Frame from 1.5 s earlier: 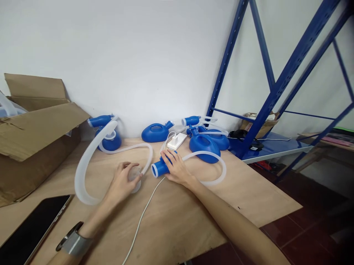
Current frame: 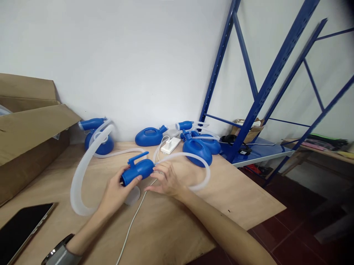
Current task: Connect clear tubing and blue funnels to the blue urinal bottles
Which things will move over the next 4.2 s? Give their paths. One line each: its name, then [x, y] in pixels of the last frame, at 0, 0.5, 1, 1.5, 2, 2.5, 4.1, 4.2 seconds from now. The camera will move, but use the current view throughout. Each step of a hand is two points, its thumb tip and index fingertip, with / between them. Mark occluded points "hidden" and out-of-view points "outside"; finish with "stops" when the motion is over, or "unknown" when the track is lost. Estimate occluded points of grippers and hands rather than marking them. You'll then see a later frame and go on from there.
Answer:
blue funnel with handle: [138, 172] [137, 172] [137, 171] [136, 172] [136, 171] [137, 173] [156, 174] [155, 178]
clear corrugated tube with connector: [207, 168] [200, 167] [198, 168] [201, 166] [199, 167] [199, 167] hidden hidden
left hand: [141, 176]/[132, 168] [140, 176]/[131, 168] [139, 172]/[130, 170] [138, 174]/[129, 170] [139, 175]/[130, 170] [139, 173]/[131, 175] [145, 189]/[145, 177] [141, 193]/[143, 180]
right hand: [145, 189]/[147, 176] [157, 162]/[154, 173] [156, 163]/[157, 172] stops

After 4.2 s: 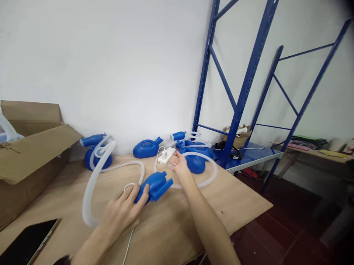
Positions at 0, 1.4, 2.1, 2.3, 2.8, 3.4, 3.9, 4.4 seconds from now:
blue funnel with handle: [153, 187] hidden [100, 182] [95, 185] stops
clear corrugated tube with connector: hidden [139, 226] [149, 246] [149, 246] [149, 246] [180, 193] [118, 219] [120, 217]
blue urinal bottle: [146, 149] [146, 149] [146, 149] [146, 149] [132, 156] [132, 152] [141, 162] [143, 171]

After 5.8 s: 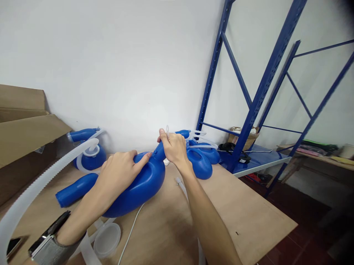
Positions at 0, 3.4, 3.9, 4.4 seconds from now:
clear corrugated tube with connector: [90, 252] [94, 234] [97, 240] [202, 217]
blue urinal bottle: [134, 185] [113, 179] [114, 183] [123, 180]
right hand: [158, 129]/[157, 143] [148, 143]/[163, 151] [145, 146]/[161, 152] [160, 140]/[161, 137]

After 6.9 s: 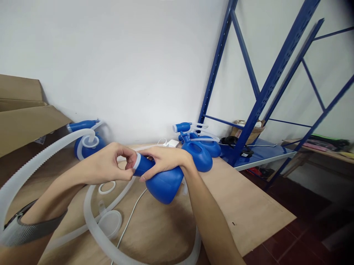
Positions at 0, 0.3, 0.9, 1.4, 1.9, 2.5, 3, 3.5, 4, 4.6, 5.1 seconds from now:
blue urinal bottle: [164, 180] [164, 179] [168, 177] [167, 179] [166, 180] [167, 179] [169, 178] [172, 177] [171, 178] [161, 177] [159, 176]
white plastic ring: [136, 163] [137, 161] [142, 161] [140, 164] [138, 167] [139, 165] [143, 164] [149, 164] [148, 160] [137, 149] [131, 153]
left hand: [128, 173]/[126, 172] [128, 174]/[127, 173] [131, 172]/[133, 173] [130, 177]/[131, 175] [127, 178]/[127, 178] [131, 177]/[130, 176] [130, 175]/[134, 174] [131, 171]/[141, 178] [138, 168]/[137, 175] [132, 160]/[141, 147] [136, 157]/[138, 151]
right hand: [139, 181]/[127, 165] [140, 180]/[128, 163] [146, 177]/[133, 160] [145, 184]/[131, 168] [145, 186]/[131, 170] [145, 183]/[130, 168] [148, 181]/[134, 165] [153, 183]/[142, 169] [153, 180]/[139, 164] [135, 176]/[135, 160] [132, 174]/[137, 156]

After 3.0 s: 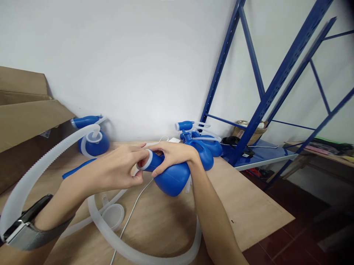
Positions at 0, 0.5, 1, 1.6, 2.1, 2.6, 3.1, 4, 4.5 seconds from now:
round translucent cap: [113, 216] [113, 216] [113, 216] [113, 216] [113, 216] [113, 216] [113, 216] [113, 216] [119, 210]
blue urinal bottle: [171, 174] [174, 174] [174, 174] [162, 173] [159, 172] [159, 173] [159, 159] [172, 169] [170, 172]
white plastic ring: [147, 160] [153, 160] [152, 156] [141, 145] [135, 148] hidden hidden hidden hidden
left hand: [134, 170]/[138, 169] [135, 166]/[145, 173] [142, 164]/[141, 171] [136, 155]/[144, 143] [141, 153]/[142, 147] [123, 139]/[121, 138] [128, 140]/[129, 138] [127, 141]/[128, 140] [120, 162]/[122, 161]
right hand: [151, 177]/[137, 161] [156, 178]/[145, 164] [156, 176]/[143, 159] [138, 172]/[138, 156] [136, 169]/[140, 152] [133, 172]/[137, 158] [143, 133]/[161, 125] [145, 175]/[142, 168] [114, 226]/[118, 198]

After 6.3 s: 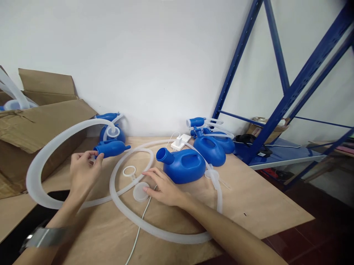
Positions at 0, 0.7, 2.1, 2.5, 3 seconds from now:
blue funnel with handle: [111, 149] [143, 170] [145, 173] [143, 174] [143, 178]
white plastic ring: hidden [120, 165] [129, 169] [124, 173] [122, 173]
left hand: [105, 154]/[100, 156] [124, 164]/[127, 161] [131, 165]/[130, 164] [128, 160]/[130, 164] [123, 159]/[129, 165]
right hand: [144, 190]/[140, 173] [144, 187]/[147, 158] [145, 186]/[147, 163] [144, 187]/[146, 163] [142, 191]/[144, 166]

